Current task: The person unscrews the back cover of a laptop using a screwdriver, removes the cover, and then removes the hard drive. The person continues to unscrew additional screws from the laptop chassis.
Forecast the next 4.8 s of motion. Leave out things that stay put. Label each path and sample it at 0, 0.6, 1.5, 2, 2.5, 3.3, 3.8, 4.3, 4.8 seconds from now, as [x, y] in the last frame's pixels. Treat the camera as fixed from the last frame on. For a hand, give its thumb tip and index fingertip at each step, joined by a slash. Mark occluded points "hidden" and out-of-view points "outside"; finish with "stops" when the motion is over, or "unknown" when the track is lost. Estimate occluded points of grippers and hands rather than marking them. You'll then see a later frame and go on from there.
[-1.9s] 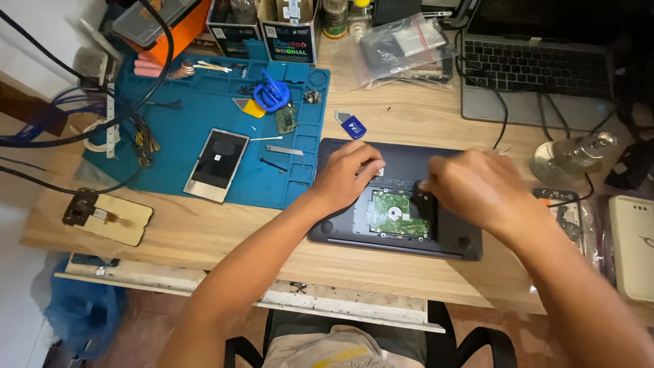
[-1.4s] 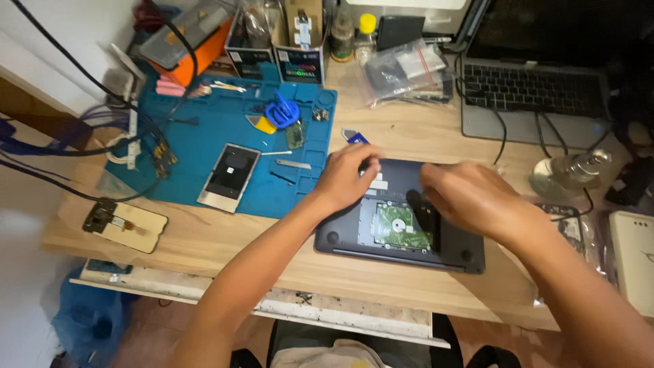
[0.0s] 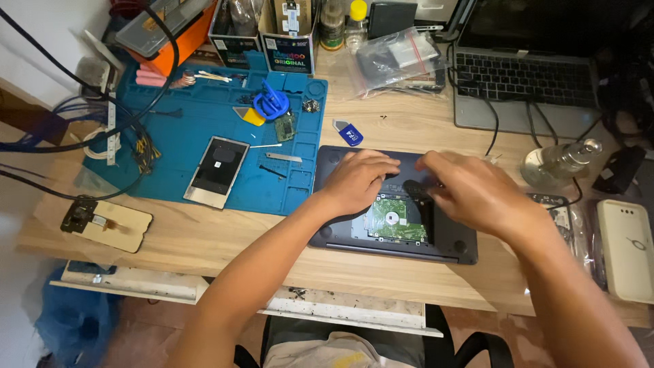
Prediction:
precision screwdriver with red cap: [433, 188] [434, 189] [445, 191] [449, 187] [470, 207] [453, 246] [454, 246] [432, 245] hidden
left hand: [378, 177]/[398, 174] [383, 178]/[398, 176] [389, 183]/[398, 178] [398, 188]/[402, 176] [394, 174]/[395, 158] [383, 169]/[386, 167] [383, 169]/[386, 166] [384, 170]/[386, 167] [370, 125]/[378, 116]
right hand: [433, 194]/[427, 174] [432, 193]/[430, 175] [439, 195]/[438, 172] [448, 196]/[444, 183] [456, 209]/[453, 205] [448, 253]/[453, 246] [448, 249]/[450, 242] [438, 254]/[445, 247] [429, 242]/[425, 233]

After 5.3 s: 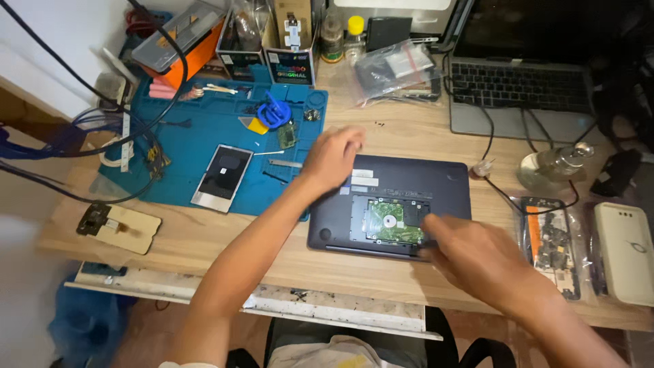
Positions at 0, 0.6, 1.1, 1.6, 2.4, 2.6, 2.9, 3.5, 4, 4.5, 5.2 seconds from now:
precision screwdriver with red cap: hidden [422, 236] [426, 239] [431, 242] [443, 235] [439, 230] [409, 238] hidden hidden hidden hidden
left hand: [353, 142]/[364, 137] [385, 200]/[392, 196] [411, 248]/[441, 212] [377, 200]/[390, 169] [395, 231]/[403, 221] [400, 234]/[404, 229] [375, 188]/[378, 190] [366, 183]/[369, 175] [365, 148]/[367, 135] [361, 119]/[367, 114] [368, 206]/[373, 204]
right hand: [429, 254]/[440, 237] [428, 246]/[436, 240] [417, 252]/[428, 242] [430, 248]/[431, 233] [439, 244]/[443, 237] [432, 237]/[439, 233] [407, 247]/[410, 244] [402, 248]/[400, 245] [393, 244]/[388, 245] [385, 239]/[375, 234] [382, 238]/[384, 225]

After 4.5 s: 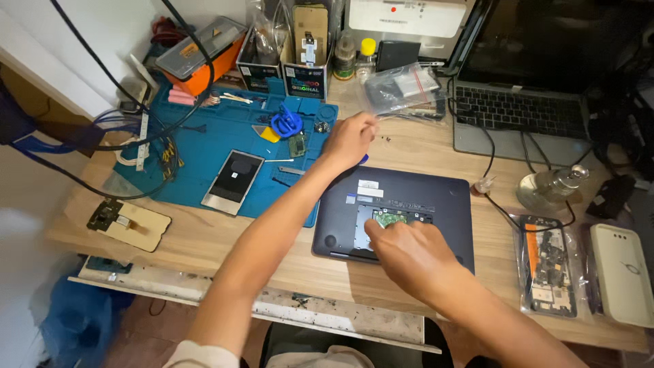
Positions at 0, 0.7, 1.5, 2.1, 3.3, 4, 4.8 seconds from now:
precision screwdriver with red cap: hidden hidden hidden [396, 240] [493, 251] stops
left hand: [370, 132]/[376, 127] [374, 213]/[378, 212] [385, 262]/[395, 214] [365, 222]/[376, 207] [373, 143]/[379, 138] [382, 225]/[378, 174] [383, 221]/[372, 189]
right hand: [389, 245]/[380, 239] [387, 243]/[389, 232] [392, 253]/[387, 236] [401, 249]/[402, 241] [493, 262]/[497, 269] [404, 232]/[457, 202] [408, 234]/[449, 208]

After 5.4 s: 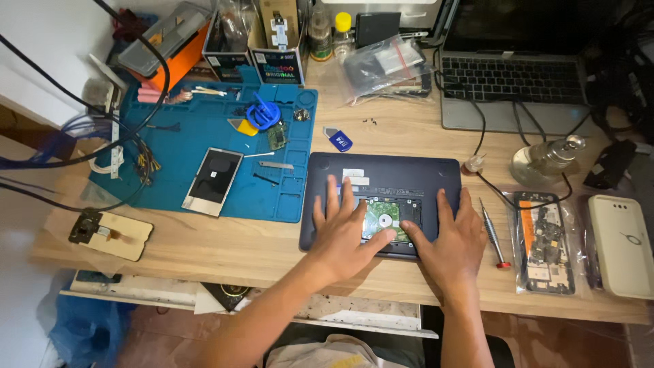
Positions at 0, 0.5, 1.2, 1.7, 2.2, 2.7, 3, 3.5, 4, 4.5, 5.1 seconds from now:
precision screwdriver with red cap: [493, 234] [493, 234] [493, 234] [493, 234] [493, 234] [493, 234] [493, 234] [494, 233] [505, 238] [470, 235] [420, 205]
hard drive with green circuit board: [389, 222] [389, 222] [395, 215] [373, 220] [260, 185] [217, 172] stops
left hand: [395, 233]/[362, 205] [396, 224]/[366, 203] [383, 226]/[375, 191] [350, 230]/[345, 195] [266, 233]/[248, 213] [268, 237]/[255, 215] [271, 237]/[259, 217] [269, 234]/[263, 218] [310, 213]/[309, 198] [356, 186]/[358, 165] [353, 187]/[356, 166]
right hand: [402, 221]/[442, 195] [404, 224]/[439, 195] [405, 233]/[419, 212] [374, 249]/[377, 213] [261, 207]/[254, 183] [217, 198]/[216, 168] [276, 226]/[271, 196] [502, 225]/[504, 228] [508, 246]/[509, 233] [462, 240]/[472, 231] [409, 202]/[407, 198]

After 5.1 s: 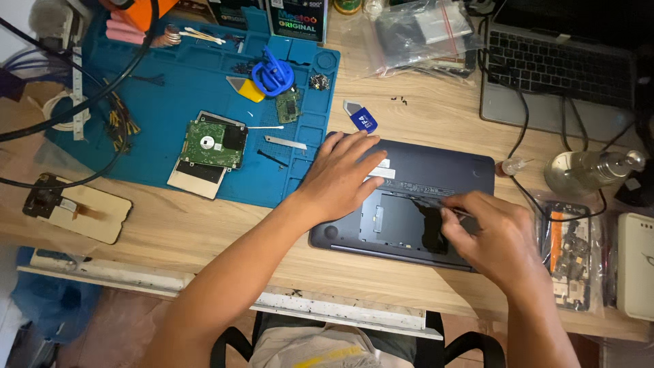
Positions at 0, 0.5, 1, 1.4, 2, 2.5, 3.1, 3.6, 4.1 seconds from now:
precision screwdriver with red cap: [456, 212] [440, 205] [441, 203] [447, 204] [422, 196] [415, 197] [413, 189] [420, 186] [423, 199]
right hand: [449, 211]/[446, 205] [442, 211]/[435, 205] [441, 210]/[438, 203] [445, 212]/[442, 204] [441, 204]/[427, 196] [424, 200]/[419, 199] [418, 198]/[421, 178] [422, 193]/[429, 176] [426, 205]/[419, 182]

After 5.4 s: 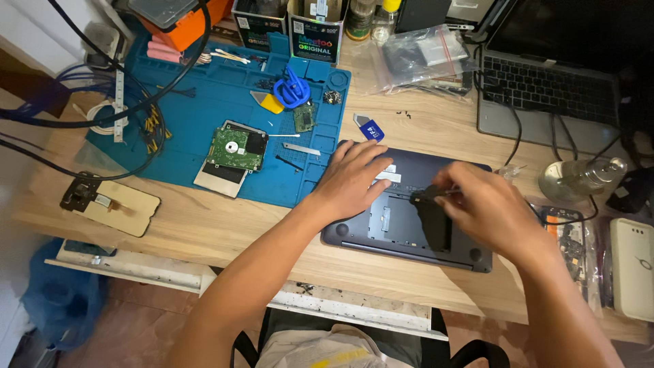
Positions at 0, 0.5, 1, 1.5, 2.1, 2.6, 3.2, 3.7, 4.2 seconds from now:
precision screwdriver with red cap: [441, 193] [469, 195] [481, 235] [523, 276] [546, 285] [518, 275] [486, 261] [490, 257] [493, 254]
left hand: [387, 182]/[390, 162] [413, 197]/[416, 189] [395, 137]/[401, 139] [399, 113]/[405, 111] [416, 196]/[419, 175] stops
right hand: [444, 204]/[442, 189] [466, 198]/[473, 188] [475, 237]/[481, 232] [522, 273]/[529, 274] [545, 287]/[546, 283] [521, 280]/[522, 276] [487, 269]/[507, 265] [501, 261]/[489, 260] [516, 264]/[491, 252]

